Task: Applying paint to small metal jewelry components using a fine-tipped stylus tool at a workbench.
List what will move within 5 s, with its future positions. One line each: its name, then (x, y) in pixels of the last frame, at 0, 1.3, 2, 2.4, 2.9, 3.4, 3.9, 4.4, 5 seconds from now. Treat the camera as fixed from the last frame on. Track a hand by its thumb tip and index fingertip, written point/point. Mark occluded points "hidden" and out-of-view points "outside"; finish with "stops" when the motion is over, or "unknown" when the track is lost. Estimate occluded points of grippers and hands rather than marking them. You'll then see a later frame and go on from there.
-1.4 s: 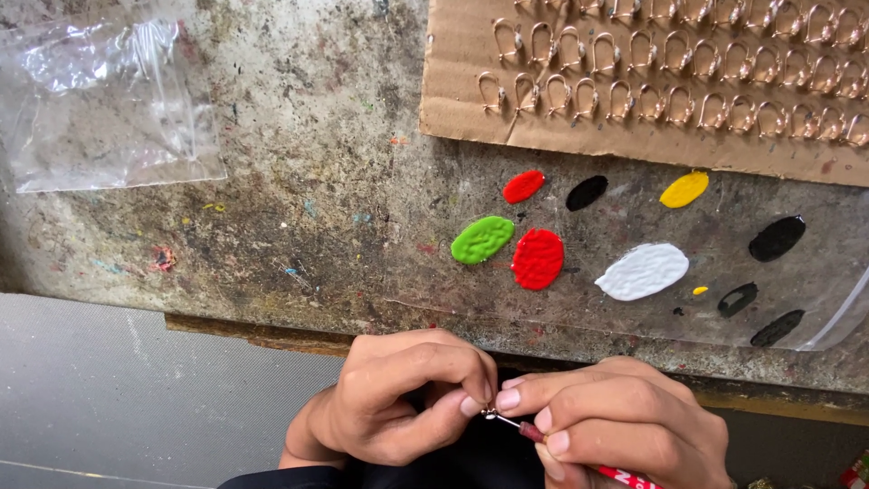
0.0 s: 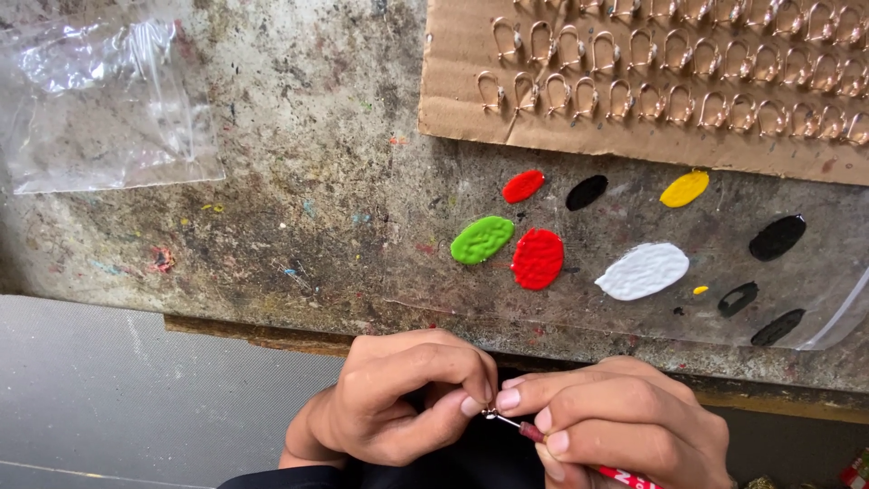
red and white fine-tipped stylus: (587, 463) (577, 446) (574, 444) stops
small metal earring: (489, 412) (492, 383) stops
left hand: (477, 396)/(481, 392) (470, 372)/(474, 375) stops
right hand: (547, 454)/(551, 446) (541, 424)/(546, 426) (541, 421)/(546, 430) (539, 421)/(546, 429) stops

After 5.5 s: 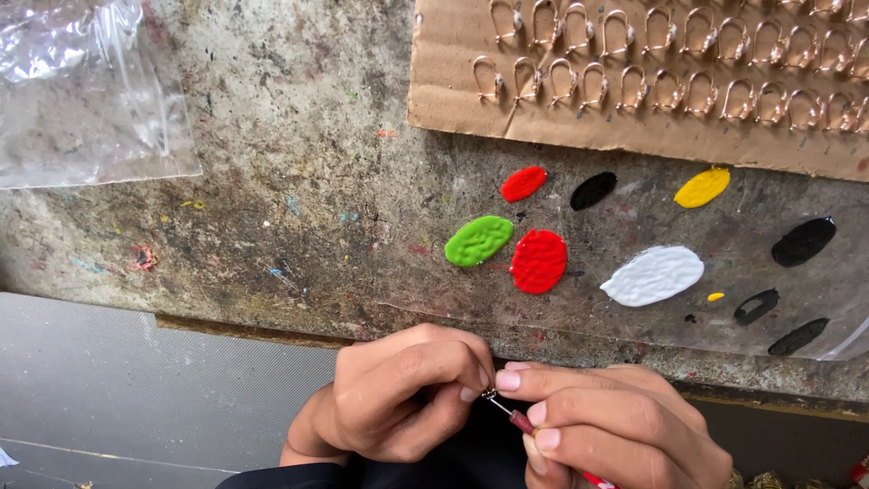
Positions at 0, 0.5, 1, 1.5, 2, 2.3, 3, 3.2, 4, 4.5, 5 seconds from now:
red and white fine-tipped stylus: (566, 459) (567, 457) (569, 457) (608, 480) outside (596, 486) (589, 474) (589, 473) (587, 472) (591, 478) (615, 477)
small metal earring: (489, 393) (489, 393) (489, 393) (486, 410) (495, 402) (495, 400) (495, 397) (496, 396) (497, 397) (497, 398) (489, 423)
left hand: (464, 382)/(471, 385) (465, 380)/(470, 385) (464, 379)/(470, 385) (472, 398)/(471, 389) (480, 404)/(477, 401) (484, 403)/(481, 399) (483, 403)/(482, 395) (484, 403)/(484, 394) (482, 400)/(481, 394) (479, 404)/(481, 397) (473, 407)/(479, 413)
right hand: (531, 439)/(542, 443) (531, 434)/(542, 444) (534, 433)/(546, 445) (570, 459)/(590, 454) (557, 470)/(575, 469) (547, 455)/(569, 458) (551, 454)/(570, 454) (552, 452)/(571, 453) (548, 449)/(569, 453) (557, 458)/(577, 456) (581, 457)/(608, 450)

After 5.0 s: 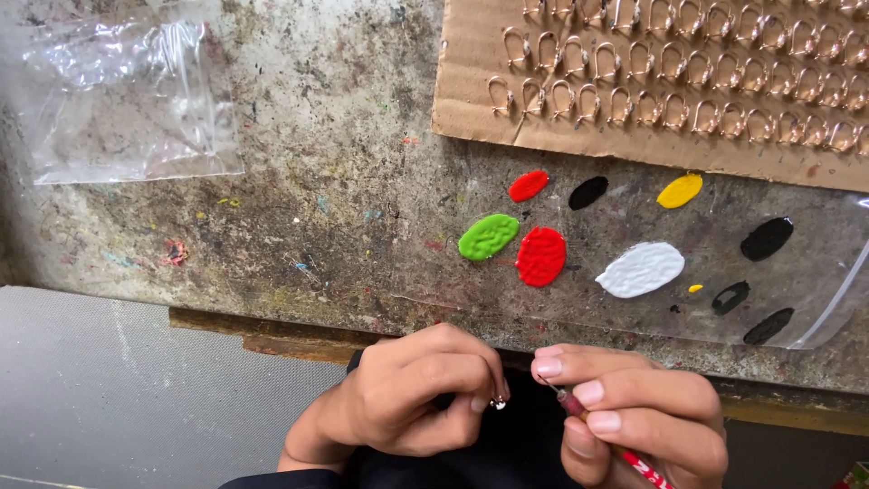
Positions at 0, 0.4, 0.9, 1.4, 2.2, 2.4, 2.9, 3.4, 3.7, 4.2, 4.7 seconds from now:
red and white fine-tipped stylus: (614, 444) (610, 451) (621, 468) (627, 483) (587, 453) (582, 448) (571, 439) (569, 438) (570, 438) (601, 447) (713, 470)
small metal earring: (498, 402) (501, 414) (499, 412) (503, 405) (500, 383) (501, 379) (501, 378) (501, 376) (501, 375) (501, 383) (511, 380)
left hand: (484, 388)/(489, 394) (489, 401)/(497, 402) (483, 385)/(487, 398) (490, 384)/(491, 395) (487, 376)/(488, 372) (486, 373)/(489, 366) (487, 370)/(487, 363) (486, 372)/(488, 362) (486, 371)/(487, 362) (487, 374)/(491, 370) (491, 369)/(492, 370)
right hand: (583, 429)/(606, 421) (573, 434)/(600, 424) (569, 432)/(590, 433) (562, 453)/(576, 441) (545, 429)/(553, 428) (544, 425)/(551, 422) (535, 416)/(543, 412) (532, 416)/(542, 413) (534, 416)/(544, 413) (558, 425)/(579, 427) (673, 431)/(688, 447)

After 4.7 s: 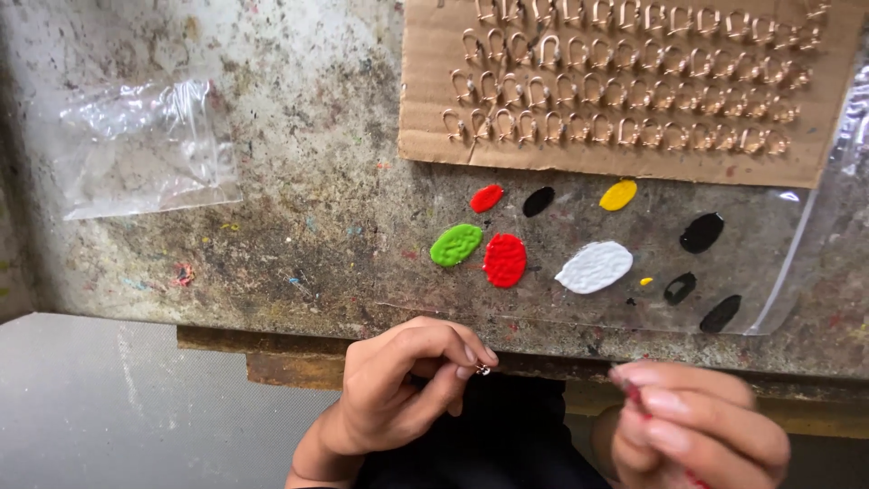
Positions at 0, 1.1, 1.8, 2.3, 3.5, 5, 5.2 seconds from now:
red and white fine-tipped stylus: (669, 443) (845, 415) (836, 417) (679, 458) (558, 419) stops
small metal earring: (482, 369) (463, 370) (467, 369) (481, 372) stops
right hand: (633, 410)/(648, 424) (804, 365)/(810, 379) (796, 372)/(803, 383) (608, 439)/(620, 439) (519, 403)/(536, 401) stops

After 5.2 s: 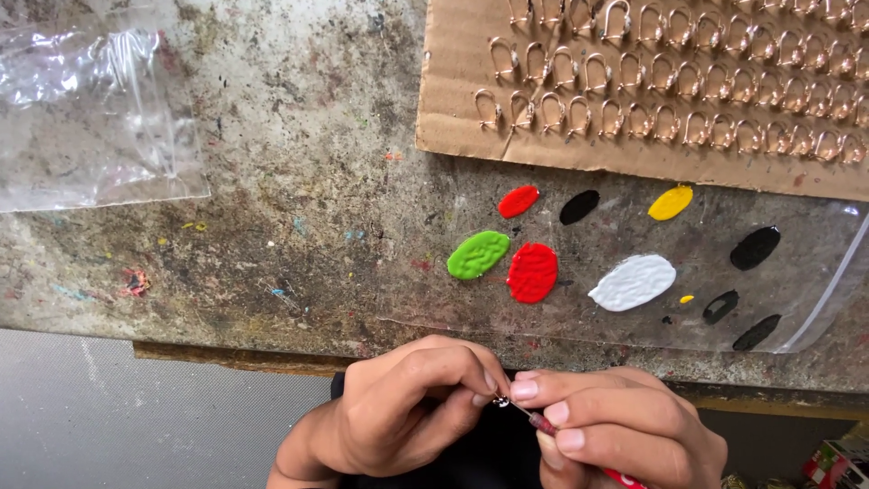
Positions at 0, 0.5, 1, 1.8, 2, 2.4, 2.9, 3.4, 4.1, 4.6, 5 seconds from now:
red and white fine-tipped stylus: (589, 460) (584, 460) (584, 460) (585, 459) (584, 460) (639, 474) outside outside outside outside outside
left hand: (477, 395)/(482, 383) (476, 394)/(483, 384) (474, 393)/(483, 385) (476, 395)/(485, 383) (477, 394)/(483, 385) (480, 396)/(488, 385) (490, 378)/(492, 389) (477, 369)/(484, 388) (488, 374)/(487, 385) stops
right hand: (547, 442)/(565, 441) (543, 441)/(561, 443) (543, 442)/(563, 442) (544, 441)/(563, 443) (543, 442)/(561, 445) (599, 447)/(627, 461) (830, 392)/(829, 402) (833, 381)/(832, 394) (857, 423)/outside (813, 392)/(821, 401) (817, 389)/(819, 399)

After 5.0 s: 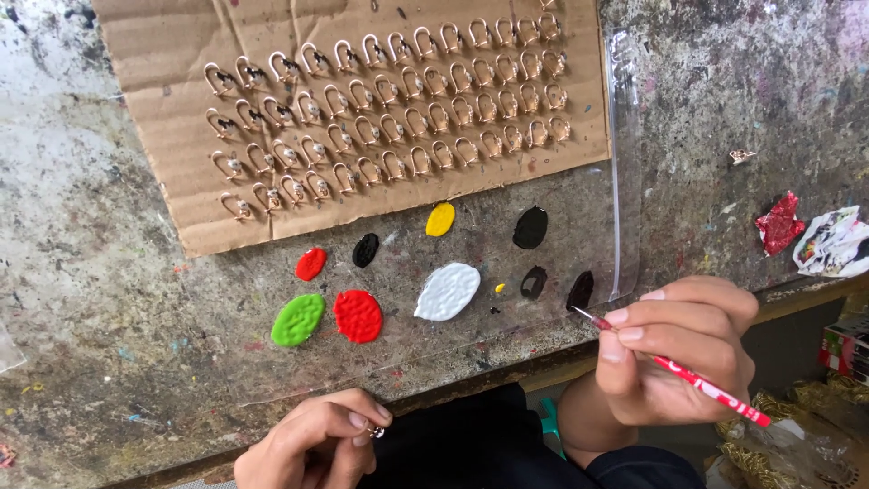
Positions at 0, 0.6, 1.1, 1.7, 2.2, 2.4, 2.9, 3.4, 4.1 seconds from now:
red and white fine-tipped stylus: (671, 365) (503, 484) (430, 471) (425, 469) (426, 467) (425, 467) (426, 465) (425, 464) (434, 464)
small metal earring: (376, 432) (369, 427) (364, 428) stops
left hand: (363, 418)/(364, 429) (349, 427)/(350, 426) (348, 429)/(345, 425) stops
right hand: (615, 331)/(627, 337) (451, 481)/(460, 477) (385, 452)/(401, 456) (391, 457)/(400, 453) (393, 458)/(403, 449) (394, 456)/(402, 451) (394, 458)/(405, 450) (395, 454)/(405, 451) (402, 449)/(417, 453)

